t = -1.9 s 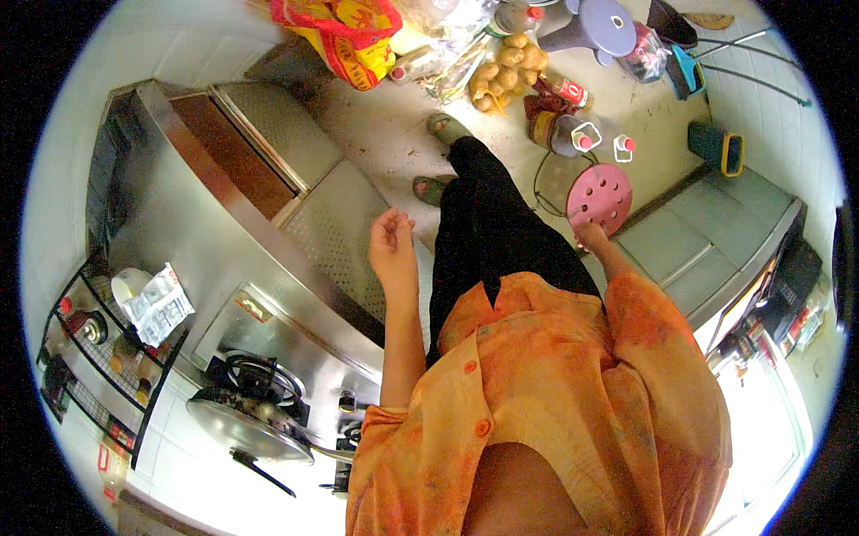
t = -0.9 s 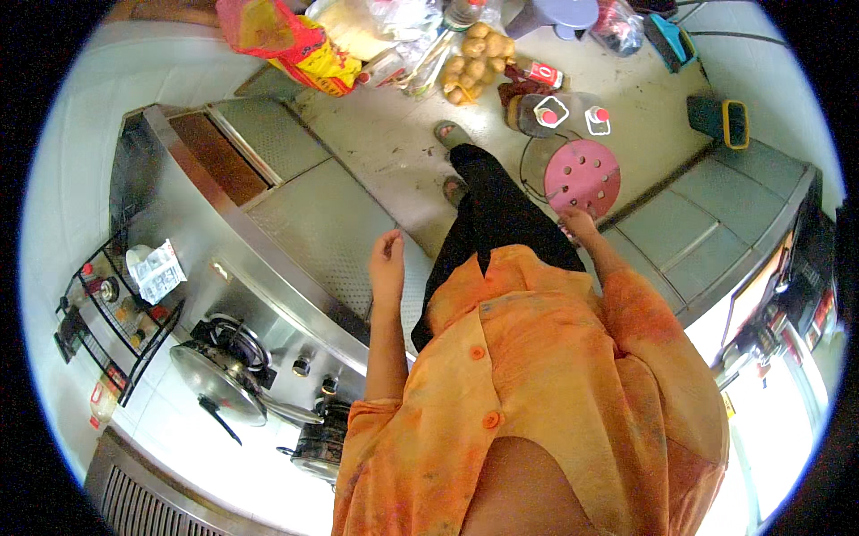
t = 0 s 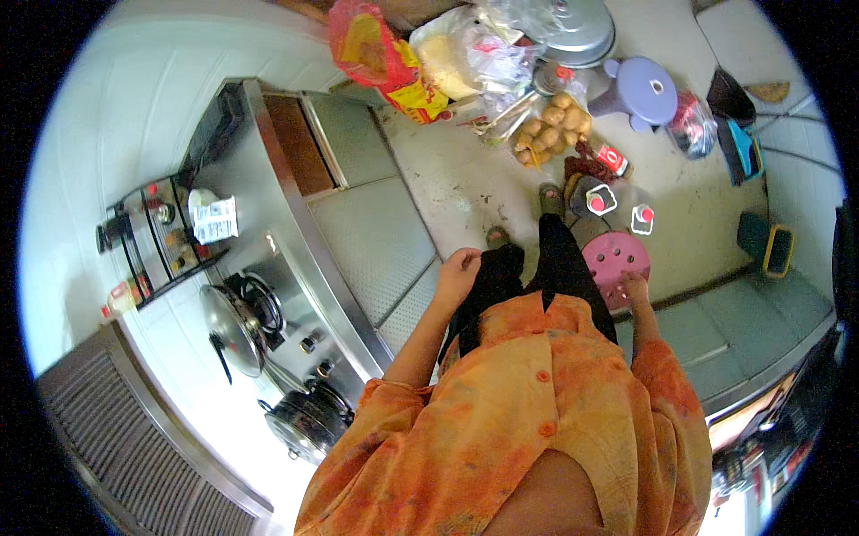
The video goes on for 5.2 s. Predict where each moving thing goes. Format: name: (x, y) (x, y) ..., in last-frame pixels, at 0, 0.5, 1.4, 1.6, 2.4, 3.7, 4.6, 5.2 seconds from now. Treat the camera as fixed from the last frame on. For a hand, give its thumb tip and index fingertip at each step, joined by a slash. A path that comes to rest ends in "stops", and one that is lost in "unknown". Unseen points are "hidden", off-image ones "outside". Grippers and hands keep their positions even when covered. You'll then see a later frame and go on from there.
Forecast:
pale green dotted cabinet door: (354, 91) (354, 91) (354, 91) (354, 91) (361, 92) (415, 147) (446, 173) (451, 308)
red and yellow sack: (387, 64) (387, 64) (416, 53) stops
left hand: (476, 261)/(476, 255) (410, 251)/(410, 247) (376, 221)/(378, 218) (379, 215)/(382, 214) (418, 243)/(421, 242) (413, 252)/(418, 248) (427, 284)/(431, 278) (466, 380)/(468, 373)
right hand: (619, 273)/(617, 275) (484, 150)/(506, 122) (459, 34)/(466, 20) (375, 65)/(367, 43) (380, 85)/(380, 74) (435, 160)/(443, 154) (466, 191)/(475, 184) (476, 287)/(472, 281)

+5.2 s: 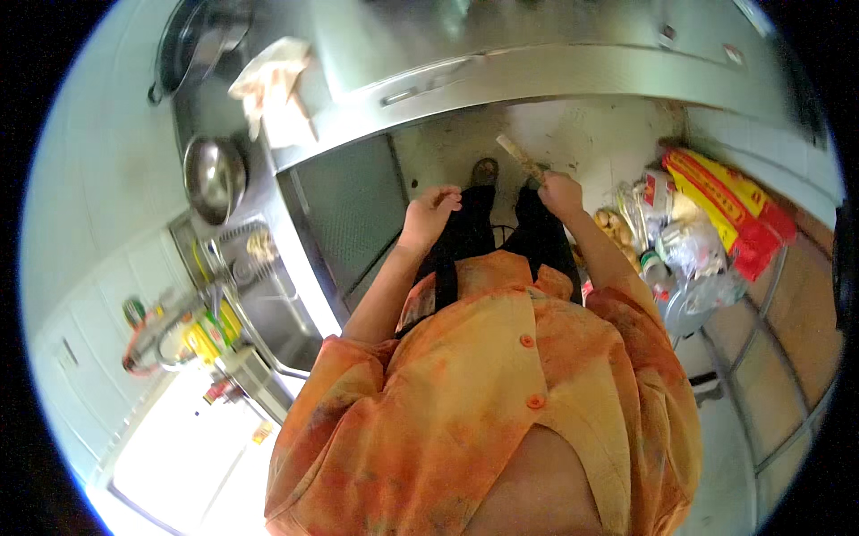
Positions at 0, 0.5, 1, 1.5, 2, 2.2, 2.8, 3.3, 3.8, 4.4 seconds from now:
pale green dotted cabinet door: (521, 158) (419, 166) (417, 159) (411, 178) (427, 225) (429, 221) (428, 200) (354, 303) (322, 360) (323, 390)
left hand: (452, 202)/(455, 199) (415, 282)/(418, 276) (415, 307)/(419, 302) (406, 297)/(414, 293) (456, 272)/(437, 253) (441, 262)/(440, 255) (378, 260)/(377, 248) (365, 363)/(364, 360) (356, 394)/(353, 391) (339, 433)/(342, 431)
right hand: (542, 193)/(549, 188) (442, 187)/(449, 175) (419, 182)/(429, 180) (431, 189)/(439, 182) (451, 247)/(453, 236) (445, 256)/(439, 231) (603, 218)/(587, 154) (414, 246)/(407, 214) (307, 327)/(304, 309) (280, 319)/(286, 317)

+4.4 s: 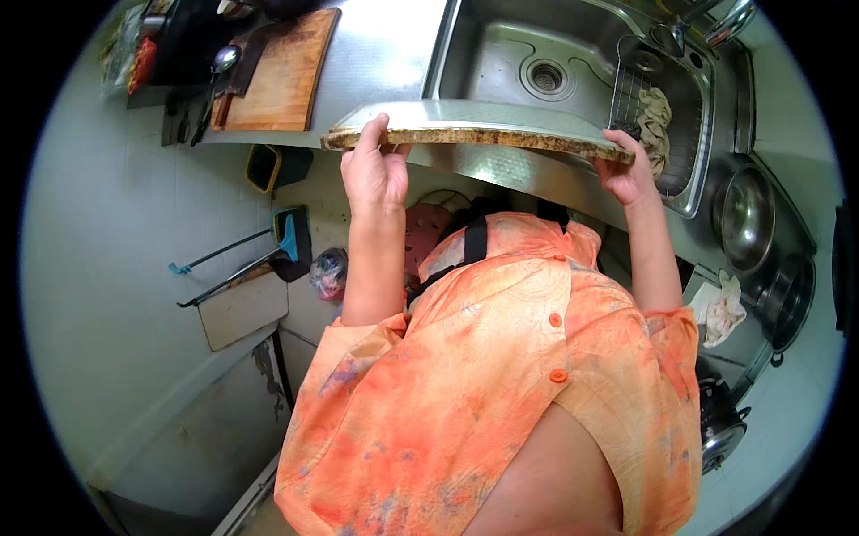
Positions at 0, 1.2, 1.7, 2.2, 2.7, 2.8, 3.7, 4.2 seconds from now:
pale green dotted cabinet door: (481, 129) (515, 86) (524, 76) (531, 77) (530, 67) (535, 68) (516, 80) (516, 80)
left hand: (378, 118)/(376, 115) (483, 79)/(482, 86) (495, 64)/(491, 74) (506, 87)/(492, 61) (491, 89)/(477, 60) (490, 90)/(473, 60) (472, 252)/(455, 234) (458, 346)/(451, 347)
right hand: (610, 133)/(601, 134) (574, 57)/(567, 63) (556, 50)/(551, 57) (575, 51)/(564, 60) (595, 148)/(594, 146) (611, 168)/(609, 162) (625, 227)/(620, 222) (532, 230)/(527, 224)

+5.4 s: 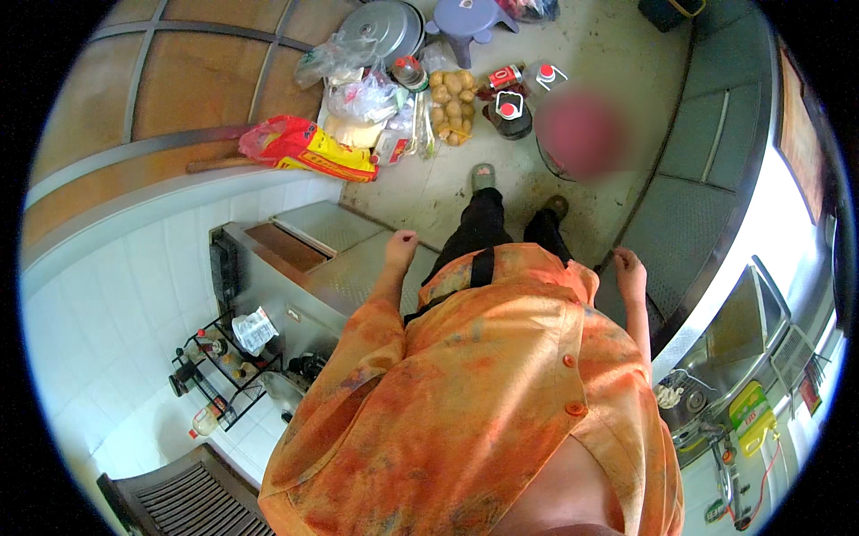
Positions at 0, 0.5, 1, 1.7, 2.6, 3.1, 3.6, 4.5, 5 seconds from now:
dark red cloth: (491, 92) (491, 92) (491, 92) (491, 92) (491, 92) (494, 101) (491, 104) (448, 137) (390, 164)
small bottle with red label: (503, 78) (503, 78) (503, 78) (495, 74) (490, 55) (481, 62) stops
left hand: (415, 237)/(413, 237) (397, 198)/(396, 196) (394, 194)/(391, 192) (411, 211)/(407, 212) (421, 209)/(423, 211) (424, 216)/(426, 219) (420, 219)/(422, 222) (434, 174)/(418, 152) (415, 158)/(424, 148)
right hand: (616, 257)/(618, 251) (564, 209)/(568, 206) (471, 106)/(479, 105) (509, 89)/(518, 82) (511, 65)/(532, 54) (507, 91)/(531, 93) (498, 105)/(508, 111) (455, 136)/(454, 138) (394, 135)/(387, 133)

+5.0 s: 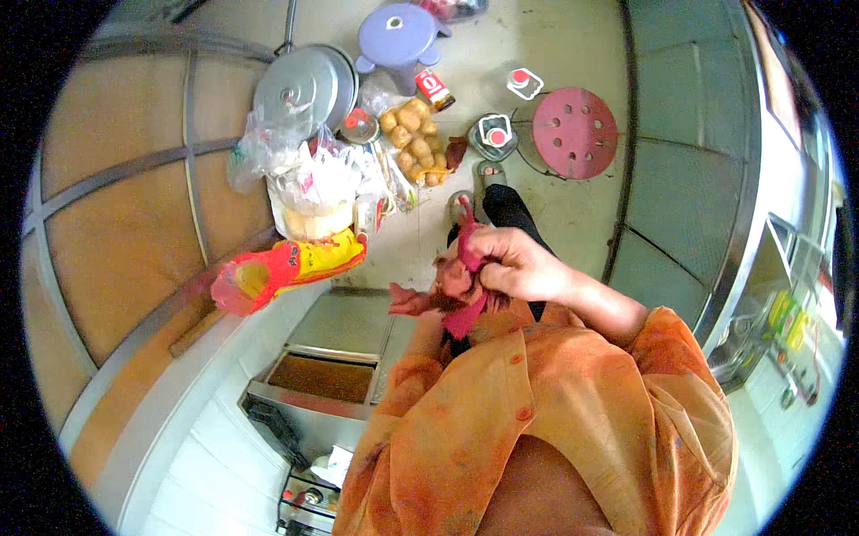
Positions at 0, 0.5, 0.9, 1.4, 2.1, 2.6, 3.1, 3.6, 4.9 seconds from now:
pale green dotted cabinet door: hidden (760, 265) (760, 265) (760, 265) (760, 265) (762, 273) (759, 299) stops
dark red cloth: (454, 284) (669, 236) (751, 281) (762, 307) (737, 356) (762, 329) (761, 330) (757, 328) (758, 309)
left hand: (464, 255)/(464, 235) (662, 244)/(652, 183) (760, 285)/(764, 261) (770, 308)/(770, 300) (765, 302)/(774, 290) (773, 271)/(779, 266) (764, 319)/(769, 321) (754, 316)/(759, 320) (767, 308)/(772, 306)
right hand: (481, 273)/(471, 274) (668, 277)/(675, 252) (735, 307)/(739, 300) (754, 311)/(754, 300) (739, 362)/(736, 362) (762, 334)/(766, 334) (760, 334)/(761, 336) (759, 327)/(754, 323) (755, 297)/(754, 297)

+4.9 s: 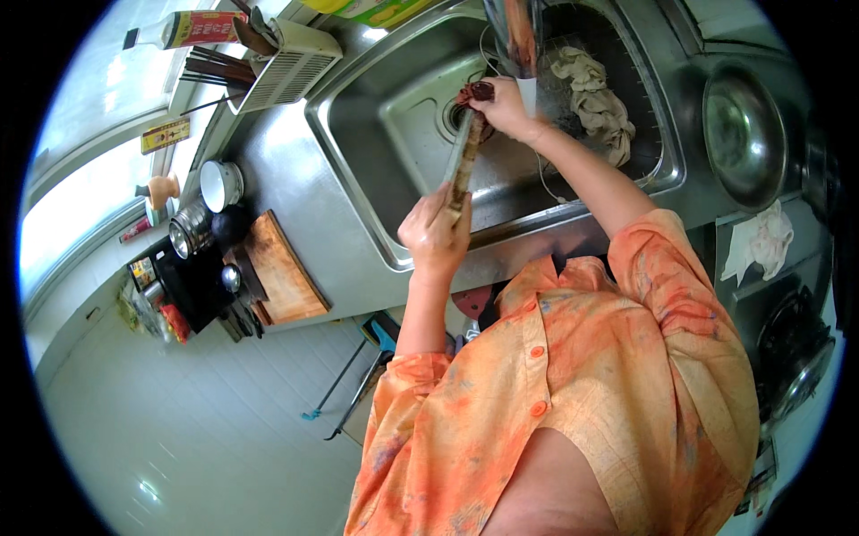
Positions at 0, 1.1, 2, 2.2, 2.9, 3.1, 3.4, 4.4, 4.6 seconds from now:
pale green dotted cabinet door: (462, 154) (428, 247) (436, 227) (423, 219) (415, 258) (405, 244) (429, 202) (457, 180) (454, 191)
dark red cloth: (475, 95) (454, 202) (498, 111) (444, 230) (523, 149) (528, 143) (592, 143) (623, 130) (513, 133)
left hand: (466, 197)/(454, 212) (403, 332)/(388, 326) (412, 317)/(397, 323) (422, 284)/(407, 292) (458, 358)/(456, 357) (442, 357)/(442, 356) (423, 311)/(323, 295) (429, 293)/(428, 252) (447, 292)/(445, 248)
right hand: (467, 104)/(467, 97) (453, 200)/(446, 176) (483, 125)/(485, 123) (434, 237)/(431, 213) (499, 155)/(498, 156) (502, 142)/(504, 142) (565, 132)/(565, 127) (613, 125)/(611, 122) (498, 156)/(506, 129)

